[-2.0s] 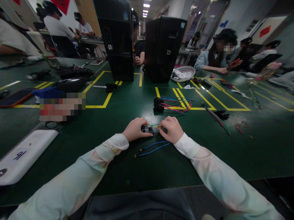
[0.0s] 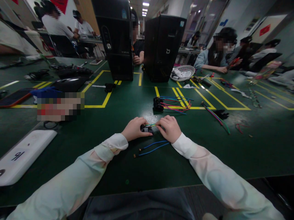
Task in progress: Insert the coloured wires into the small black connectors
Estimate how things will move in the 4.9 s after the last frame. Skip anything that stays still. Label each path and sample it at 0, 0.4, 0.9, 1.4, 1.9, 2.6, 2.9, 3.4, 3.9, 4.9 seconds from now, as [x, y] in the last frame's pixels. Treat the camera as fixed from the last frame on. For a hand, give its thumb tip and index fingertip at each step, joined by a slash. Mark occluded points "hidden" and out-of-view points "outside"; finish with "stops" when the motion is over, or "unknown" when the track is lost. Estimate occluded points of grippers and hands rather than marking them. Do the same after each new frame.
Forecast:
right hand: [157, 126]/[157, 127] [158, 125]/[158, 125] [157, 131]/[157, 131] [157, 132]/[155, 131] [157, 127]/[157, 126] [157, 124]/[155, 125] [157, 125]/[155, 127] [157, 126]/[155, 127] [155, 124]/[154, 125] [156, 126]/[155, 128]

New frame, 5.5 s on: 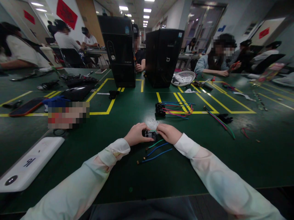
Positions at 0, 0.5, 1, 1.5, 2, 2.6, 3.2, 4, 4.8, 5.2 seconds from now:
right hand: [158, 131]/[158, 134] [158, 130]/[158, 132] [158, 131]/[158, 133] [158, 130]/[157, 132] [157, 128]/[157, 130] [159, 132]/[158, 133] [158, 131]/[158, 132] [159, 131]/[158, 133] [160, 133]/[159, 135] [157, 127]/[156, 127]

